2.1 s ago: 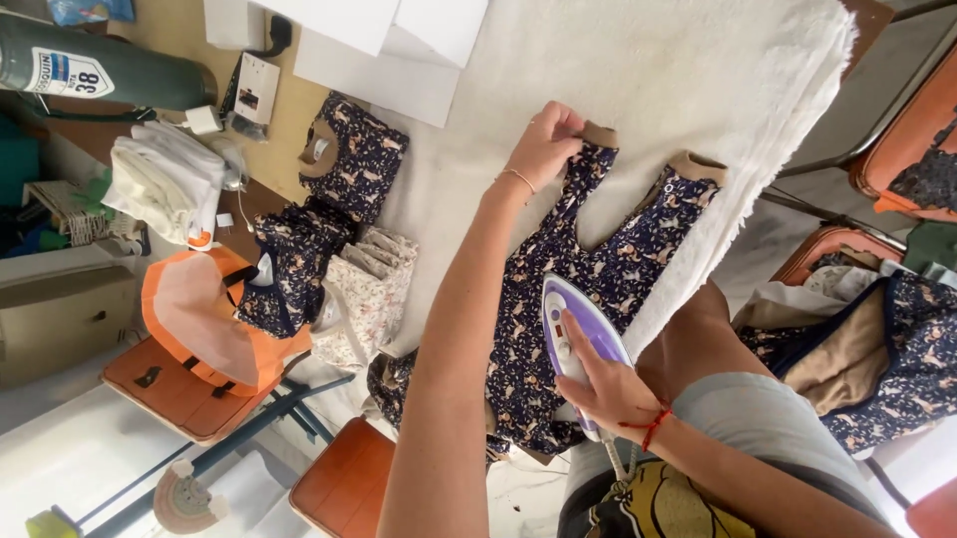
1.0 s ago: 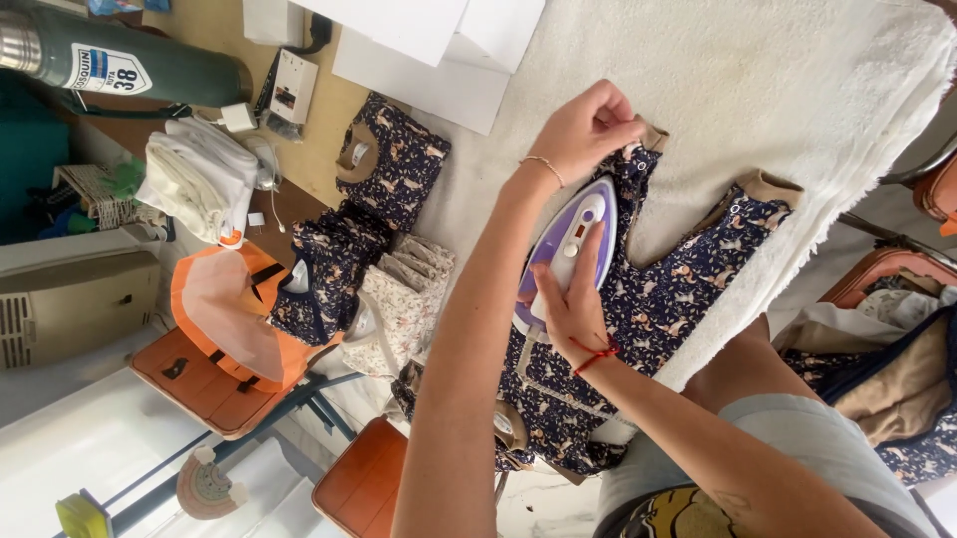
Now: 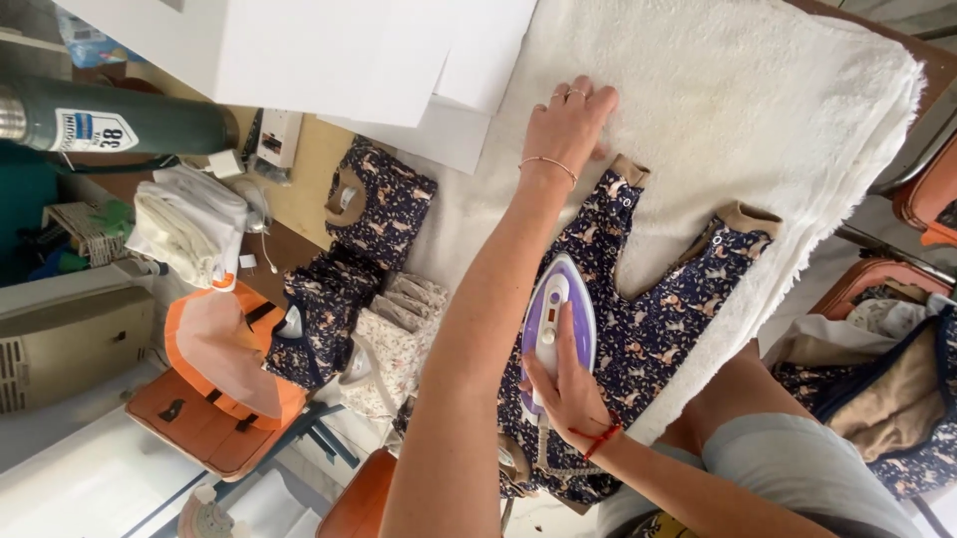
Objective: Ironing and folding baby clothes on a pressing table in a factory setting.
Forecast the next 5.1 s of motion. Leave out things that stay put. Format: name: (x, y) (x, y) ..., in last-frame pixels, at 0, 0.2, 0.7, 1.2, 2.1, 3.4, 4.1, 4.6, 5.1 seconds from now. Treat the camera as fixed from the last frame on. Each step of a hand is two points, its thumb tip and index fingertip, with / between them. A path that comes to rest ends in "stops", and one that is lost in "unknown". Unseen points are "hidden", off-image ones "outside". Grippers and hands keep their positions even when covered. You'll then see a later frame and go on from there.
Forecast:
purple and white iron: (559, 332) (560, 331) (562, 324) (569, 315) (571, 314) (581, 229) (518, 331) (702, 170) (716, 11)
navy patterned baby romper with tan cuffs: (601, 344) (601, 344) (595, 343) (598, 344) (596, 348) (577, 349) (577, 349) (592, 332) (601, 327)
left hand: (590, 128)/(600, 109) (598, 125)/(609, 110) (620, 175)/(613, 165) (603, 187)/(609, 149) (634, 194)/(621, 182) (570, 165)/(591, 128) (507, 456)/(499, 435) (465, 472)/(450, 470) (460, 430)/(458, 439)
right hand: (525, 360)/(565, 302) (526, 359)/(563, 301) (527, 353)/(564, 297) (532, 340)/(574, 286) (537, 336)/(577, 286) (553, 242)/(609, 210) (493, 343)/(519, 277) (731, 191)/(701, 122) (853, 16)/(799, 18)

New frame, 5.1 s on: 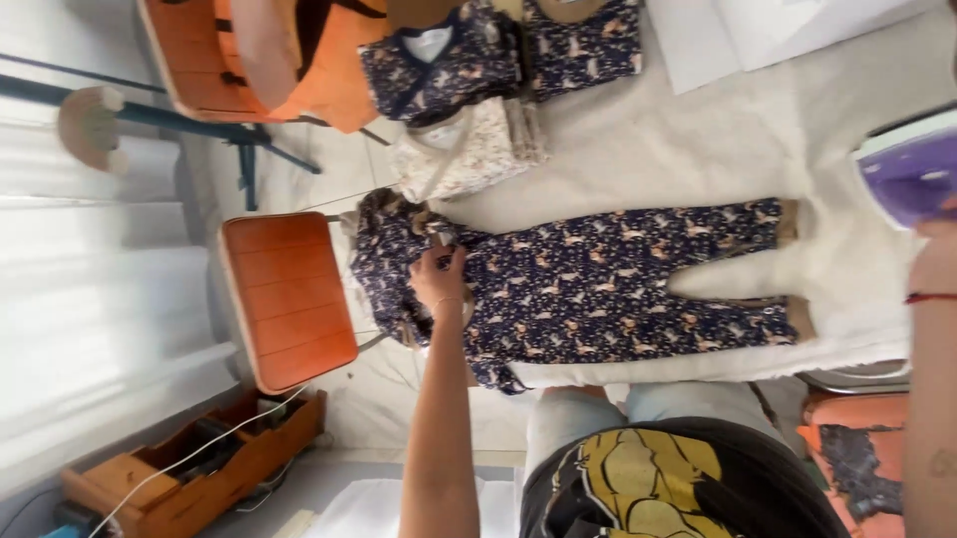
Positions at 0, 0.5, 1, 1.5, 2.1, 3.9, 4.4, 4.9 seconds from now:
purple and white iron: (915, 172) (899, 198) (899, 198) (899, 198) (899, 198) hidden (612, 296) (573, 301)
navy patterned baby romper with tan cuffs: (598, 287) (602, 287) (613, 293) (634, 187) (630, 281) (632, 264) (631, 251) (620, 246)
left hand: (460, 250)/(450, 255) (468, 263)/(458, 269) (439, 303)/(440, 307) (389, 350)/(383, 352) (527, 394)/(536, 391) (480, 272)/(475, 251) (454, 281)/(456, 257) (452, 280)/(459, 258)
right hand: outside/(938, 234) (822, 272)/(847, 267) (762, 219)/(772, 210) (854, 232)/(836, 224) (815, 301)/(803, 294) unknown

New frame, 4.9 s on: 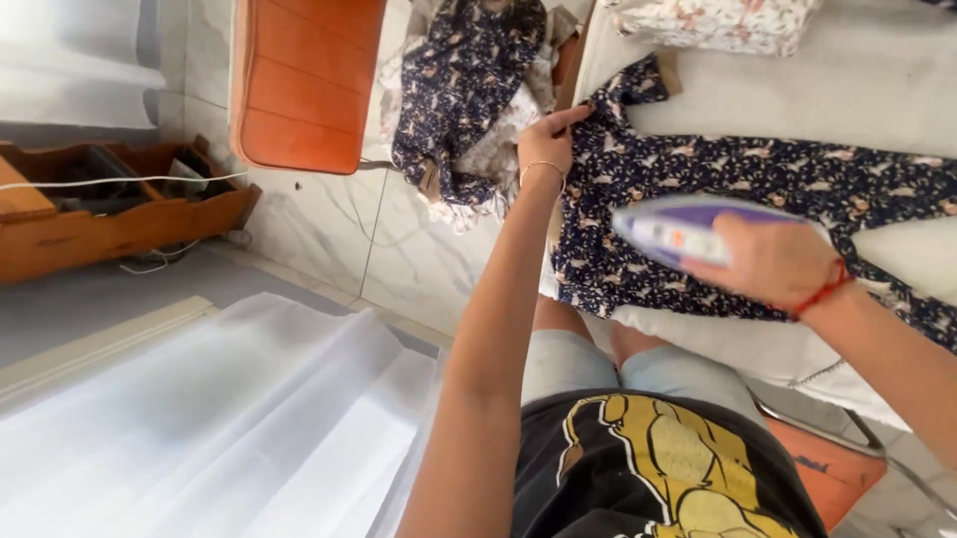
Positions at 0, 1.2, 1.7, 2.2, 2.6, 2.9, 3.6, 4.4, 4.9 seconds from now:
purple and white iron: (710, 239) outside outside outside outside outside outside outside hidden
navy patterned baby romper with tan cuffs: (725, 202) (751, 227) (730, 226) (771, 232) (759, 210) (774, 202) (771, 203) (780, 220) (783, 214)
left hand: (562, 137)/(588, 115) (578, 286)/(565, 290) (600, 335)/(576, 321) (589, 316)/(582, 317) (593, 238)/(579, 224) (623, 250)/(600, 236) (598, 252)/(610, 252) (631, 127)/(607, 100) (625, 123)/(612, 118)
right hand: (685, 262)/(723, 243) outside unknown

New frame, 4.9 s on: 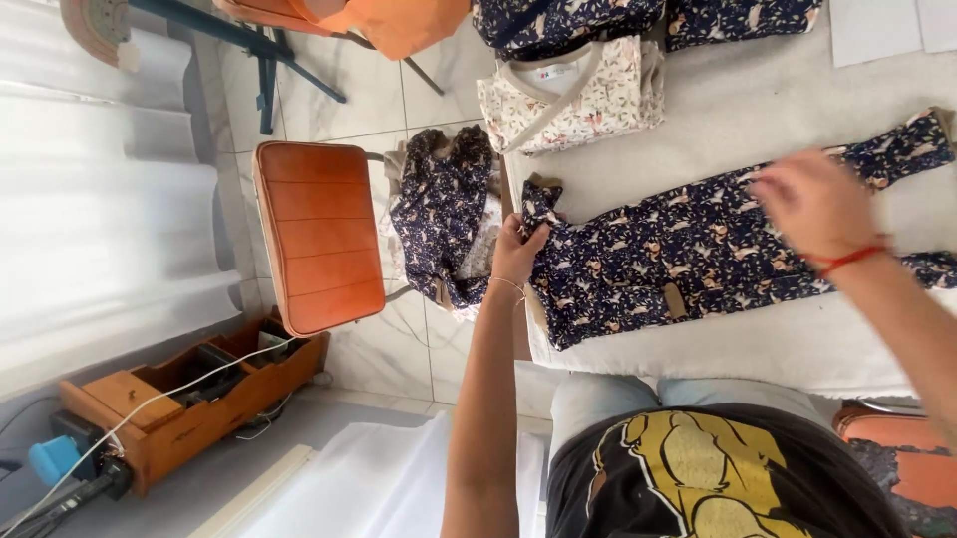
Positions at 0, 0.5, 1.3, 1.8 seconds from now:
navy patterned baby romper with tan cuffs: (703, 251) (704, 236) (709, 245) (673, 259)
left hand: (545, 226)/(535, 226) (543, 237)/(527, 235) (581, 302)/(576, 301) (522, 335)/(539, 334)
right hand: (757, 185)/(759, 179) (589, 217)/(589, 210) (636, 240)/(634, 242) (630, 245)/(630, 247)

